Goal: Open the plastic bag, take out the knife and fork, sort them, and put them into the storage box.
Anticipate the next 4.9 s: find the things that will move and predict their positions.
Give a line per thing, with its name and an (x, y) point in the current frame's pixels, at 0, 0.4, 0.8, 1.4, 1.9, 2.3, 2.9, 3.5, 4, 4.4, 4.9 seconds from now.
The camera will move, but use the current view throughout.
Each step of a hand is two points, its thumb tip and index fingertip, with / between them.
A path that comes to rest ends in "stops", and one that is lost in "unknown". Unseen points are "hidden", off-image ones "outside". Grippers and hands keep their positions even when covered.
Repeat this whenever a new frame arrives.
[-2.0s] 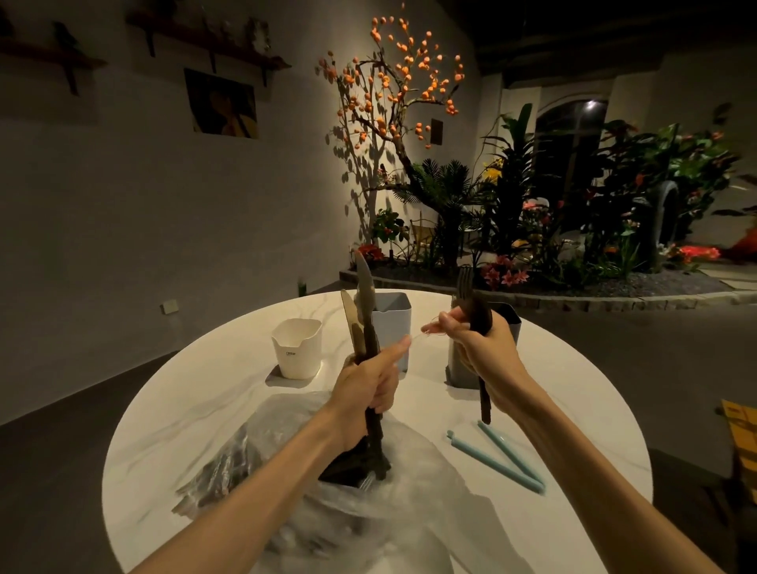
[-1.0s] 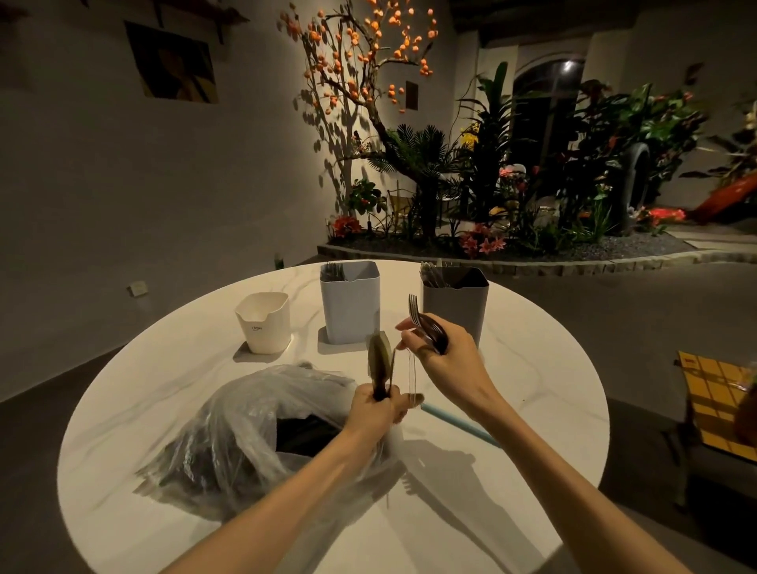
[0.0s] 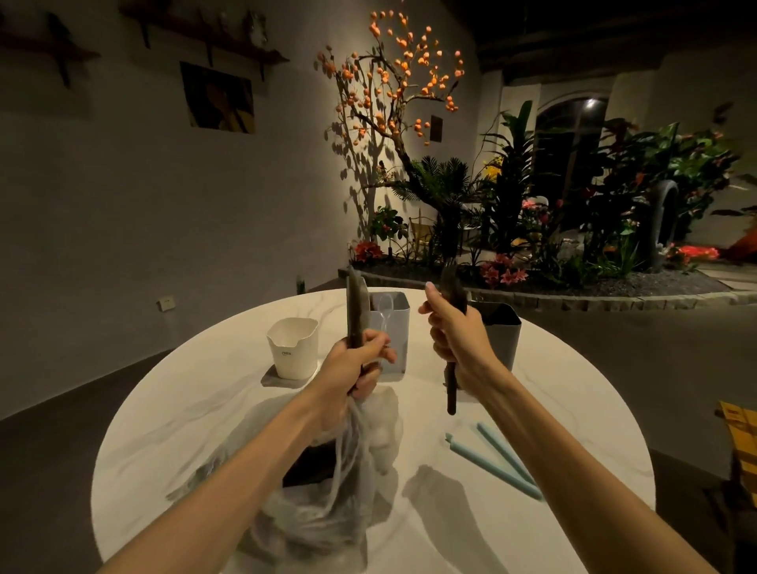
bunch of dark plastic knives: (356, 337) (288, 310) (304, 307) (298, 319) (270, 316) (230, 337) (270, 314) (428, 259) (508, 248) (501, 287) (495, 306)
bunch of dark plastic forks: (452, 334) (387, 265) (374, 250) (371, 300) hidden hidden hidden hidden hidden hidden hidden
small clear plastic spoon: (386, 325) (317, 283) (332, 282) (325, 291) (297, 289) (290, 328) hidden hidden hidden hidden hidden
left hand: (384, 338)/(391, 351) (316, 301)/(321, 309) (327, 294)/(335, 303) (319, 304)/(328, 312) (285, 294)/(298, 304) (248, 317)/(261, 325) (306, 313)/(284, 323) (455, 305)/(432, 306) (478, 292)/(479, 283) (453, 307)/(460, 306) (431, 309)/(440, 309)
right hand: (425, 288)/(419, 317) (368, 223)/(378, 256) (357, 213)/(357, 246) (347, 267)/(353, 273) (294, 266)/(297, 281) (281, 313)/(289, 315) (250, 270)/(242, 268) (430, 183)/(419, 209) (516, 183)/(516, 205) (493, 238)/(492, 260) (479, 246)/(467, 265)

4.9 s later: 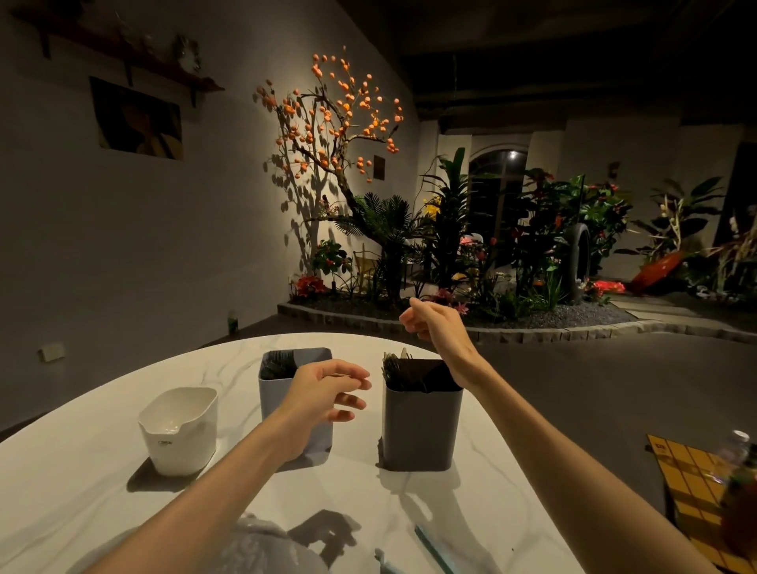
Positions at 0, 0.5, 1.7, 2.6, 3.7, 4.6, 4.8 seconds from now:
translucent plastic bag of cutlery: (242, 550) (242, 550) outside outside outside outside outside
bunch of dark plastic forks: hidden hidden outside outside (189, 531) (312, 527) outside
bunch of dark plastic knives: hidden hidden hidden hidden (203, 523) (318, 531) outside
left hand: (356, 379)/(367, 378) (251, 487)/(267, 480) outside (102, 573)/(137, 535) outside (377, 526)/(352, 520) outside
right hand: (412, 299)/(399, 321) (266, 433)/(264, 442) outside outside (199, 550)/(202, 514) (297, 495)/(290, 527) unknown

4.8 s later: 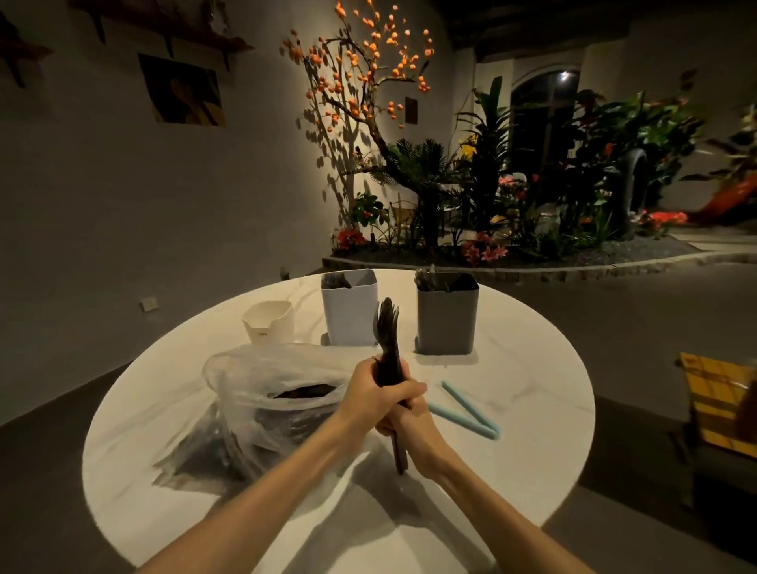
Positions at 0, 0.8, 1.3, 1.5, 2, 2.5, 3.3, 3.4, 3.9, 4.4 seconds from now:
bunch of dark plastic forks: (392, 379) (384, 403) (353, 327) (341, 322) (331, 331) (325, 335) (309, 332) (303, 335) (305, 348) (321, 340)
bunch of dark plastic knives: (395, 379) (399, 398) (373, 319) (362, 310) (358, 314) (354, 318) (375, 304) (371, 300) (378, 315) (359, 292)
left hand: (425, 385)/(411, 381) (418, 380)/(424, 396) (377, 286)/(401, 285) (364, 279)/(392, 280) (343, 282)/(376, 279) (342, 289)/(365, 282) (319, 286)/(343, 281) (319, 287)/(337, 289) (361, 329)/(370, 348) (366, 300)/(372, 314)

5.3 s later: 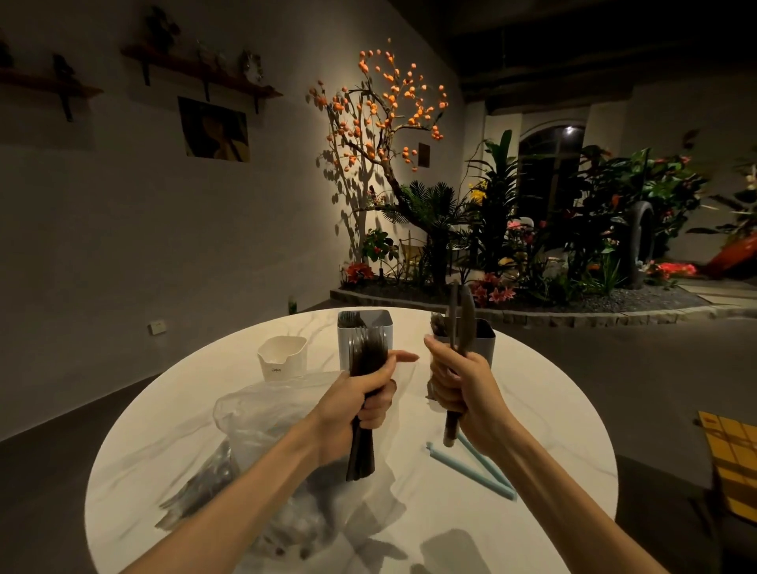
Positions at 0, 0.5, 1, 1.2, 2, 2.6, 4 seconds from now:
bunch of dark plastic forks: (364, 402) (379, 457) (387, 315) (391, 294) (395, 310) (381, 266) hidden
bunch of dark plastic knives: (458, 361) (435, 455) (476, 304) (487, 277) (463, 324) hidden hidden
left hand: (399, 365)/(416, 372) (408, 451)/(405, 462) (422, 307)/(399, 317) (422, 283)/(402, 298) (418, 309)/(407, 314) (371, 322)/(365, 307) (313, 341)/(318, 341)
right hand: (422, 343)/(443, 376) (401, 435)/(407, 463) (448, 290)/(465, 321) (462, 264)/(476, 290) (422, 260)/(424, 264) (364, 225)/(375, 243) (313, 304)/(314, 314)

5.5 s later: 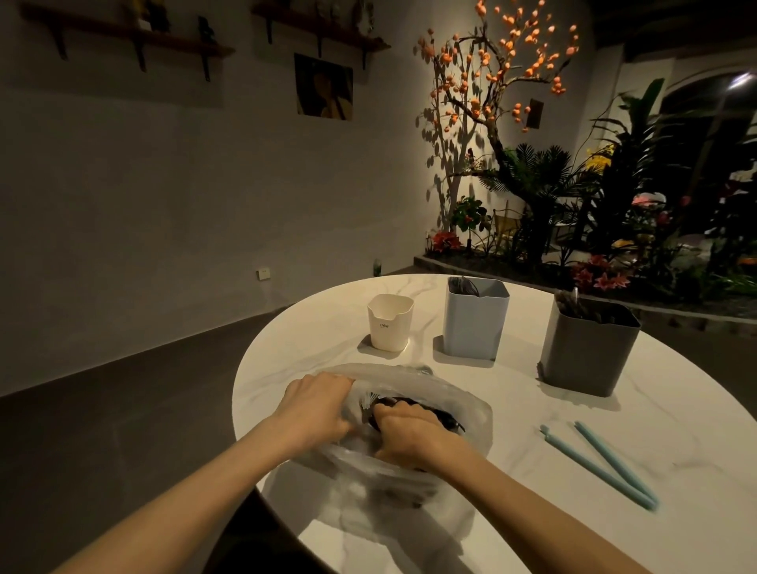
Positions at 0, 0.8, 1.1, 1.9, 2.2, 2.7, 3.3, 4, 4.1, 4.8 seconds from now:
translucent plastic bag of cutlery: (390, 438) (389, 439) (388, 436) (408, 427) stops
pair of dark plastic knives: hidden hidden hidden (409, 362) (460, 279) (517, 332) (531, 361) (524, 363) (534, 361) (559, 339)
single dark plastic fork: hidden hidden hidden (421, 360) (468, 289) (512, 362) (515, 397) (496, 384) (493, 376) (498, 380)
small clear plastic spoon: hidden hidden hidden (447, 424) hidden hidden hidden hidden hidden (521, 390)
left hand: (349, 418)/(348, 391) (355, 438)/(362, 395) (362, 435)/(373, 395) (405, 322)/(415, 314) (371, 234)/(401, 260) (531, 358)/(537, 370) (536, 390)/(533, 418) (521, 387)/(523, 397) (519, 378)/(514, 397) (524, 391)/(504, 402)
right hand: (368, 446)/(378, 422) (374, 447)/(385, 399) (365, 437)/(383, 413) (432, 368)/(419, 359) (462, 291)/(453, 301) (512, 318)/(488, 323) (539, 361)/(516, 359) (531, 360)/(505, 365) (549, 354)/(515, 365) (587, 301)/(558, 330)

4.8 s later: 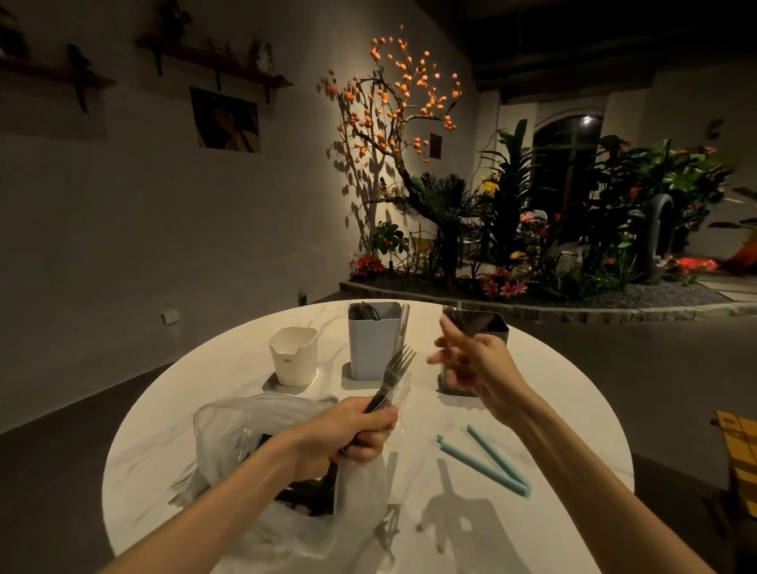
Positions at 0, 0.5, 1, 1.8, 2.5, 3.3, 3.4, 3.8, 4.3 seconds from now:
pair of dark plastic knives: (426, 355) (415, 365) (420, 403) (437, 385) (457, 336) (499, 271) (496, 278) (484, 320) hidden
single dark plastic fork: (376, 402) (373, 413) (349, 401) (362, 391) (390, 373) (404, 321) (400, 323) (402, 330) (393, 319)
small clear plastic spoon: (396, 408) (394, 422) (361, 398) (374, 384) (399, 393) (411, 341) (407, 343) (408, 350) (404, 338)
left hand: (400, 409)/(382, 423) (391, 425)/(373, 439) (373, 398)/(367, 415) (378, 383)/(386, 398) (402, 388)/(404, 408) (415, 335)/(420, 353) (410, 338)/(416, 354) (411, 346)/(417, 363) (403, 332)/(411, 349)
right hand: (444, 318)/(427, 346) (409, 345)/(405, 366) (407, 389)/(433, 418) (415, 351)/(406, 391) (426, 309)/(419, 328) (488, 248)/(479, 276) (483, 258)/(473, 283) (456, 276)/(459, 288) (393, 284)/(391, 287)

